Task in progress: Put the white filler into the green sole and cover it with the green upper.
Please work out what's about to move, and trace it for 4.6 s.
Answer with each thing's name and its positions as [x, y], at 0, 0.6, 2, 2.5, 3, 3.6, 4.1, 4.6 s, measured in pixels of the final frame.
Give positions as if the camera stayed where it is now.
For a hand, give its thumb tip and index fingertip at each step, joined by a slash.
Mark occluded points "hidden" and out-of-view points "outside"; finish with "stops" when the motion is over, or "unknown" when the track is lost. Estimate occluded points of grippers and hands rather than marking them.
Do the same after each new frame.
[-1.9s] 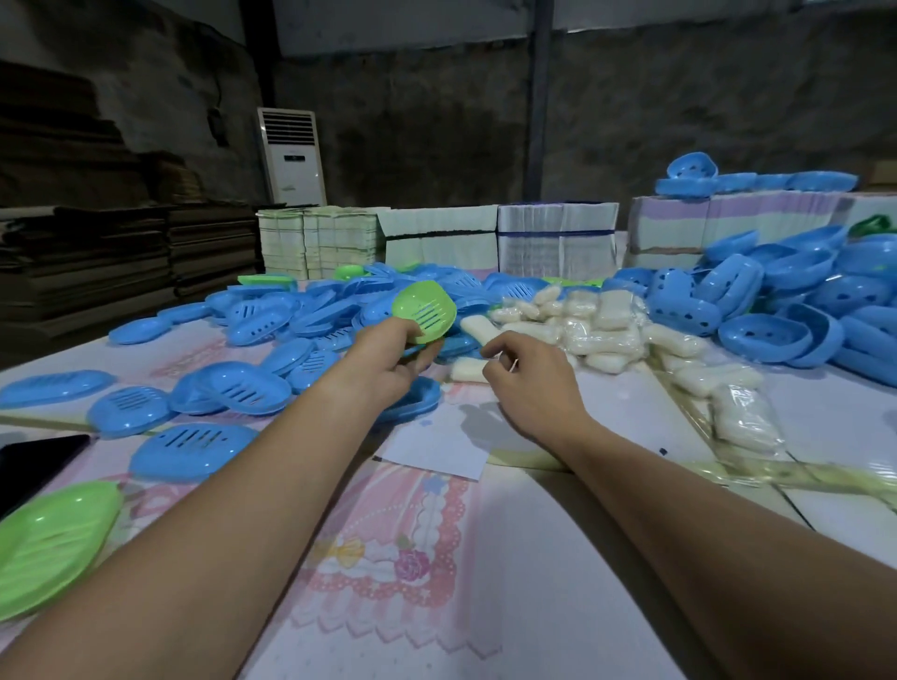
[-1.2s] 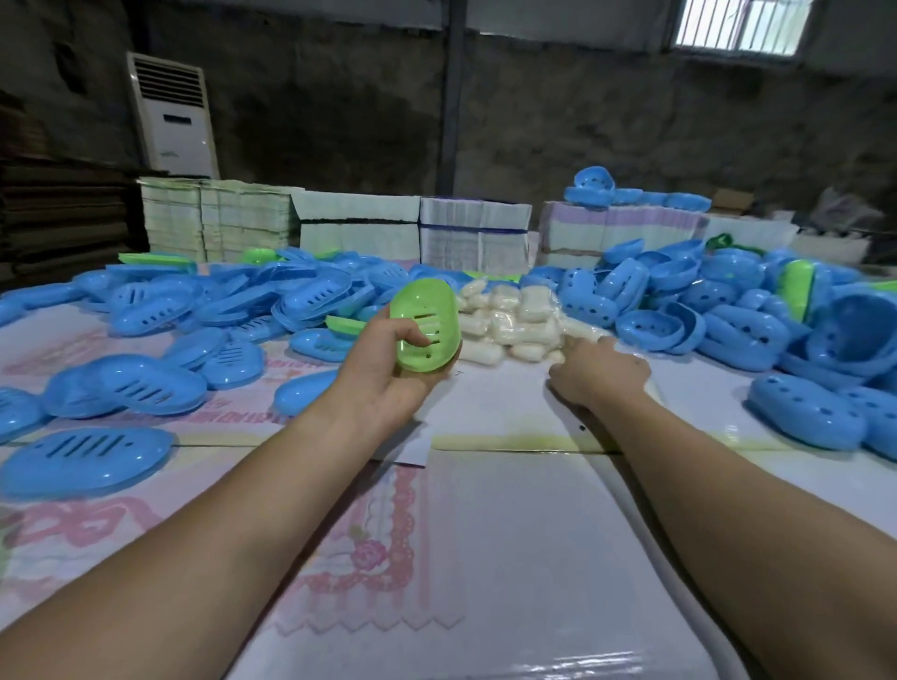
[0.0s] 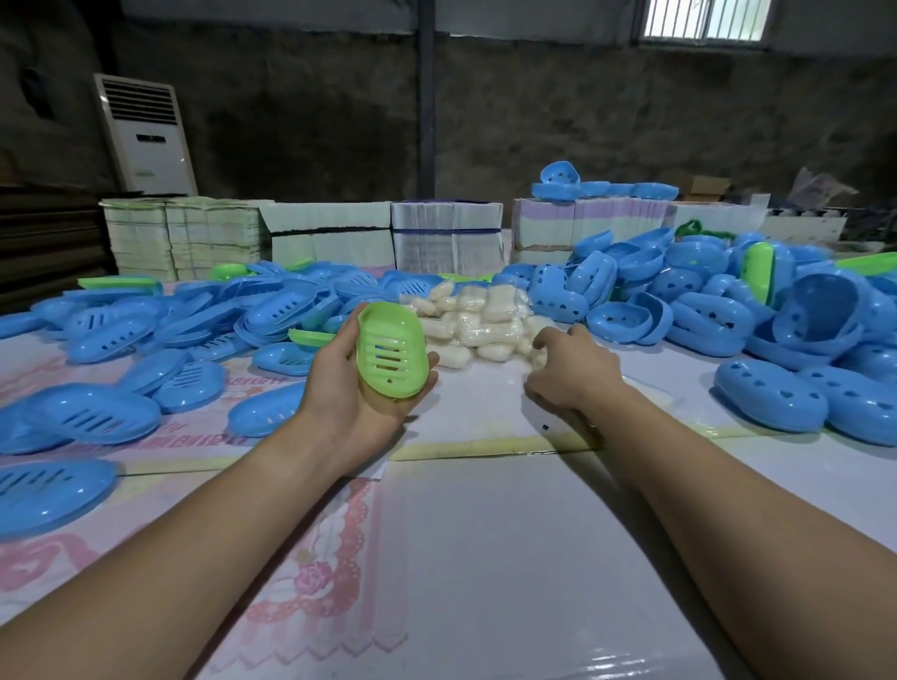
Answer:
green slotted sole: [392, 349] [428, 373] [446, 380] [441, 373] [436, 365] [411, 370] [407, 380] [397, 374]
white wrapped filler: hidden [442, 354] [460, 376] [460, 369] [459, 361] [417, 366] [410, 381] [401, 381]
green perforated upper: [758, 271] [758, 271] [758, 271] [750, 258] [643, 256] [458, 329] [437, 339] [418, 358]
left hand: [371, 310]/[414, 316] [424, 336]/[414, 299] [437, 341]/[450, 316] unknown
right hand: [532, 375]/[537, 345] [426, 329]/[446, 298] [691, 288]/[719, 254] [725, 282]/[743, 275] [637, 270]/[625, 252] [459, 319]/[467, 305] [431, 337]/[429, 330] [403, 351]/[422, 324]

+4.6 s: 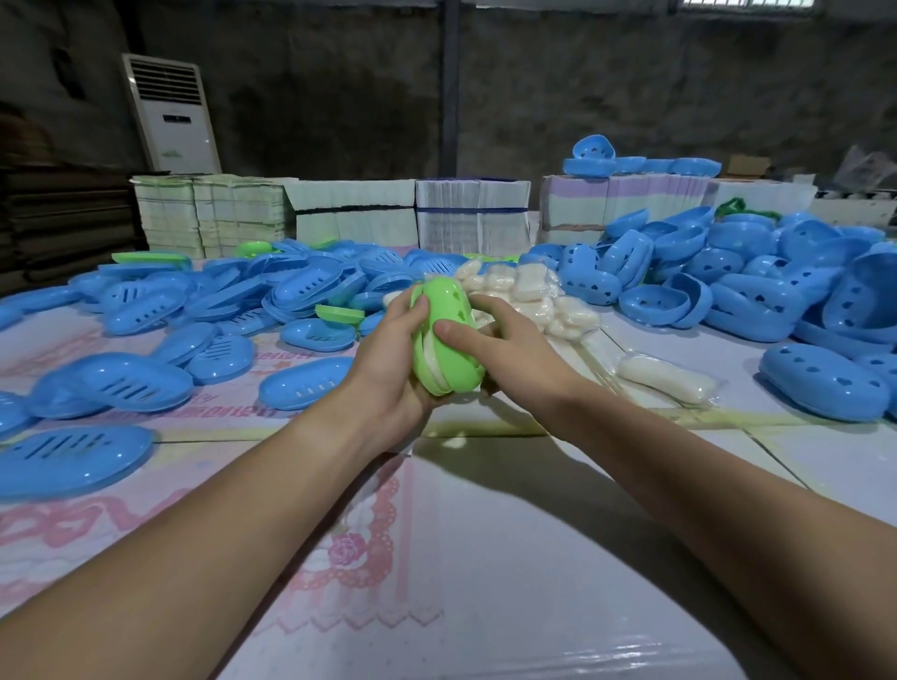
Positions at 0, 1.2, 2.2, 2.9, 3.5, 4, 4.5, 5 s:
green slotted sole: [428, 351] [428, 341] [424, 345] [422, 341] [433, 341] [440, 327] [438, 333] [600, 340]
green perforated upper: [453, 332] [447, 338] [443, 343] [460, 340] [446, 343] [454, 325] [459, 330] [606, 325]
left hand: [428, 299]/[446, 282] [410, 280]/[430, 269] [410, 283]/[439, 284] [436, 289]/[448, 270] [448, 281]/[461, 275] [435, 272]/[456, 242] [435, 272]/[457, 247] [414, 274]/[442, 280]
right hand: [435, 326]/[453, 300] [427, 319]/[449, 296] [430, 318]/[415, 313] [445, 336]/[435, 303] [442, 329]/[444, 297] [448, 324]/[449, 279] [442, 335]/[456, 264] [569, 324]/[612, 280]

